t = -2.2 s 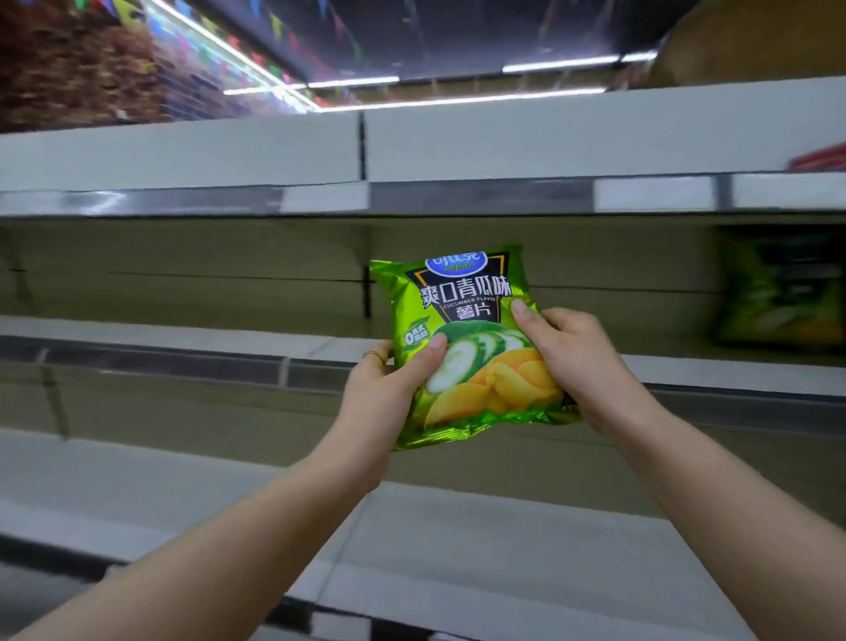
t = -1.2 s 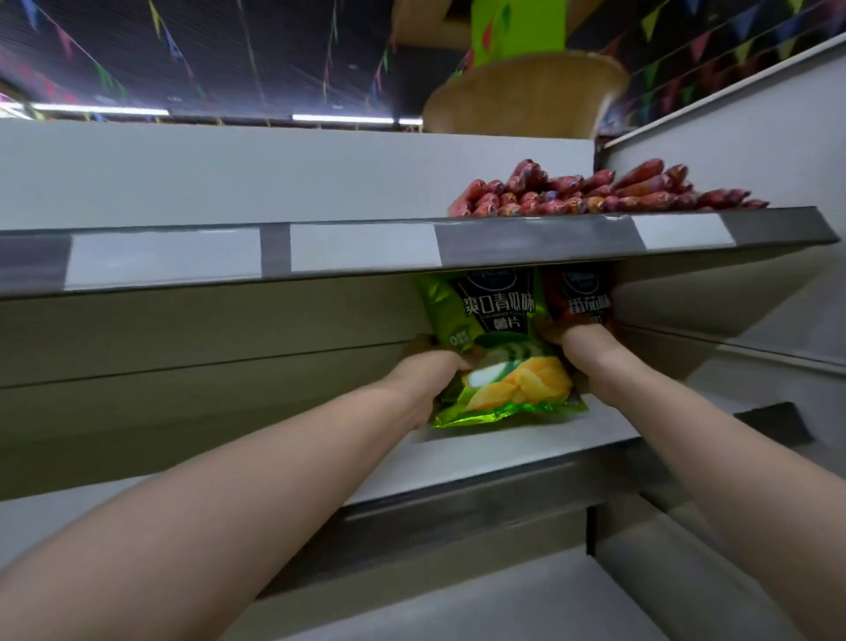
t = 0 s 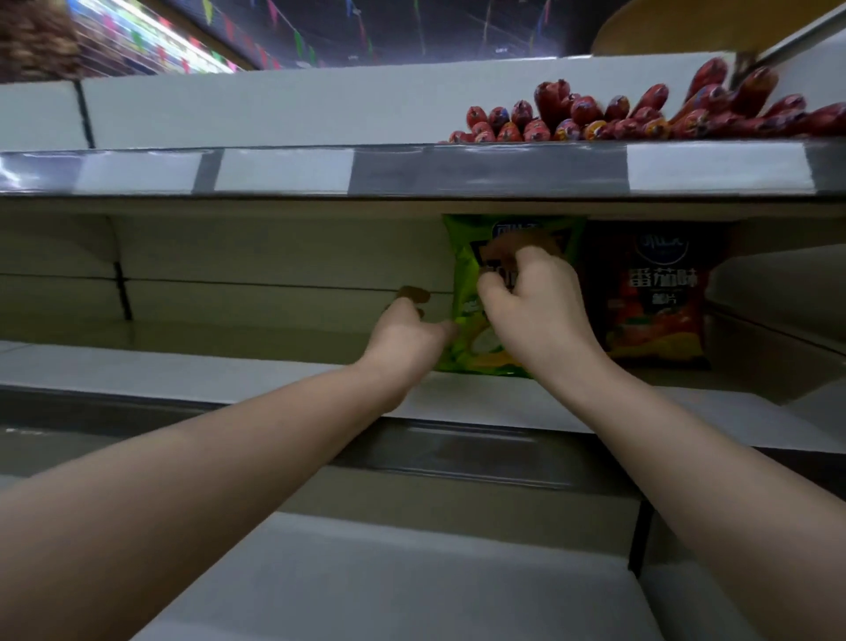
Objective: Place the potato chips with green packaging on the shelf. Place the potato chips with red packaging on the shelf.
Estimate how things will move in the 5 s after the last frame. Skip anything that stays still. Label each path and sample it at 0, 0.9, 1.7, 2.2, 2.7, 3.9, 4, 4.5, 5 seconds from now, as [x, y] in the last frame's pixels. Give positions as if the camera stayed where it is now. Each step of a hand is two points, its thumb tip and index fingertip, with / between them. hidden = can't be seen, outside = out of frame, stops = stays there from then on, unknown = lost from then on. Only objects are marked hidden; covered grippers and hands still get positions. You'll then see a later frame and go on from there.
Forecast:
left hand: [454, 317]/[423, 294] outside unknown
right hand: [478, 268]/[480, 279] outside outside outside outside outside outside outside outside

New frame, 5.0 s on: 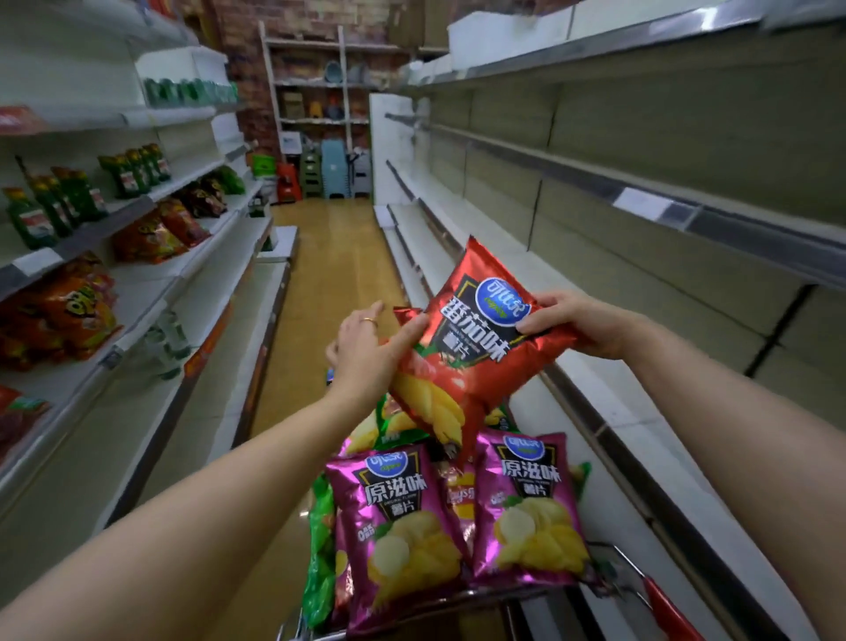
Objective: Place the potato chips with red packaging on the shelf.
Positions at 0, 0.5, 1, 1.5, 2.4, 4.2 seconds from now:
red tomato chip bag: [472, 344] outside hidden hidden hidden hidden
left hand: [430, 319]/[406, 310] outside unknown
right hand: [526, 340]/[497, 325] outside unknown

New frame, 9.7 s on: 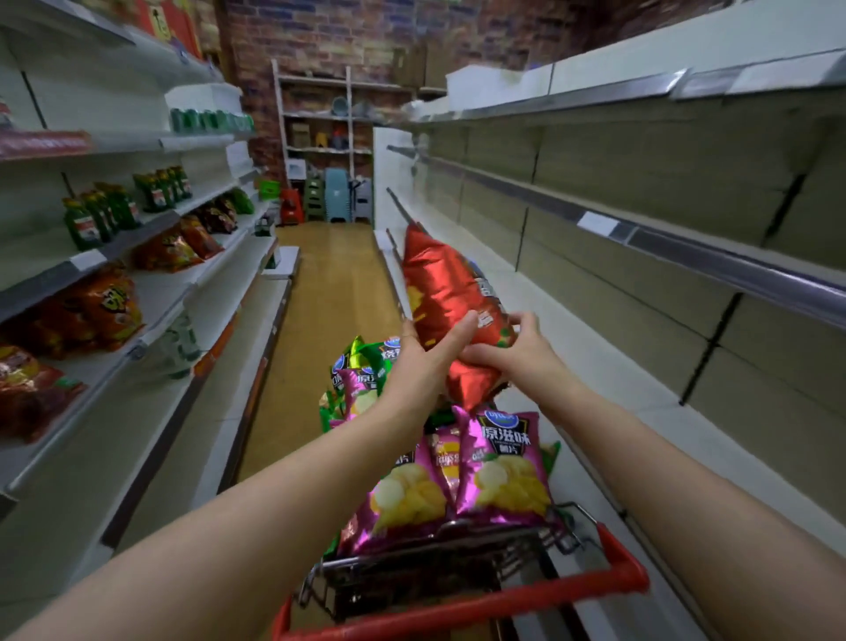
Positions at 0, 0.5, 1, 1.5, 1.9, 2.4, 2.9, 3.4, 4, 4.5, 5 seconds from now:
red tomato chip bag: [453, 311] [626, 399] hidden hidden hidden hidden hidden hidden hidden hidden hidden
left hand: [486, 314]/[447, 316] [645, 414]/[601, 375] unknown
right hand: [449, 349]/[492, 321] [699, 363]/[684, 352] unknown

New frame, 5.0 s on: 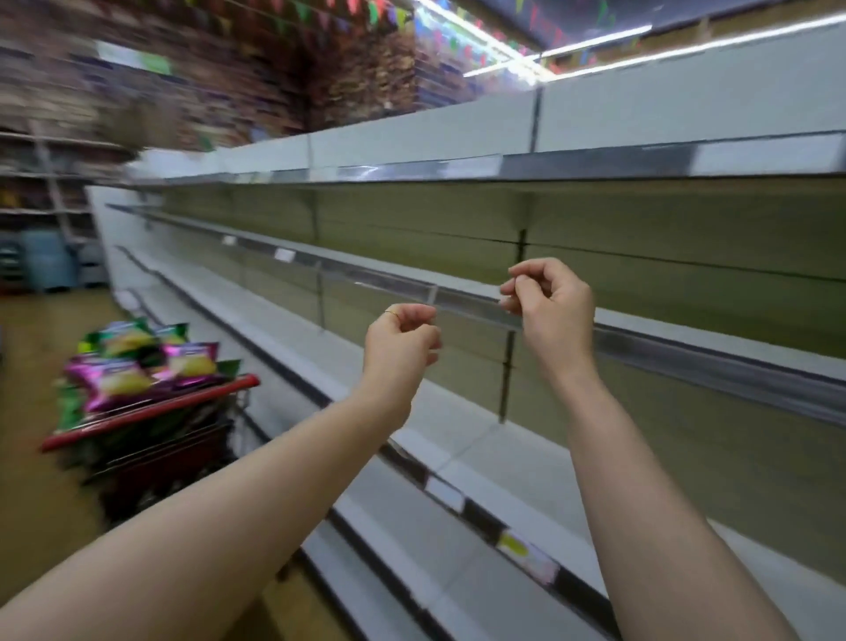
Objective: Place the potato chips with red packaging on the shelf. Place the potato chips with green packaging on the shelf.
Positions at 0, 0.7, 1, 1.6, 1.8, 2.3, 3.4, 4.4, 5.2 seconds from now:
dark green barbecue chip bag: [127, 340] [127, 340] [127, 340] [127, 340] [127, 340] [130, 334] [211, 265] [360, 248] [761, 305]
left hand: [430, 334]/[437, 318] [160, 346]/[164, 333] [152, 321]/[154, 312] [104, 326]/[103, 324] [105, 329]/[99, 331] [127, 338]/[115, 346] [200, 277]/[191, 273] [357, 244]/[374, 251] [739, 275]/[730, 299]
right hand: [525, 281]/[510, 276] [234, 302]/[219, 299] [210, 290]/[200, 287] [154, 303]/[152, 303] [139, 307]/[151, 310] [135, 332]/[162, 330] [225, 261]/[237, 264] [391, 237]/[405, 251] outside

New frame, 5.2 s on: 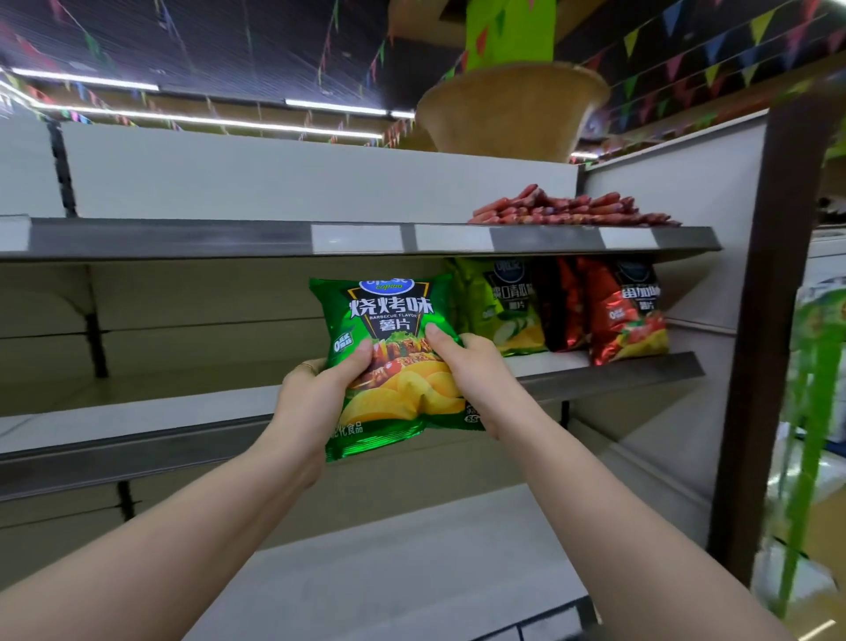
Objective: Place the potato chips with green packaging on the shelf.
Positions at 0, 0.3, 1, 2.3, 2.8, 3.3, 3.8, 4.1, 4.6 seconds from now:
dark green barbecue chip bag: [394, 362] [393, 346] [382, 321] [397, 305] [400, 303] hidden hidden hidden hidden
left hand: [374, 342]/[367, 360] [375, 327]/[364, 348] [375, 323]/[366, 328] [375, 320]/[343, 311] [277, 331]/[283, 330] outside unknown
right hand: [423, 321]/[427, 348] [418, 312]/[418, 338] [392, 309]/[406, 313] [411, 316]/[416, 327] [269, 307]/[285, 314] outside unknown

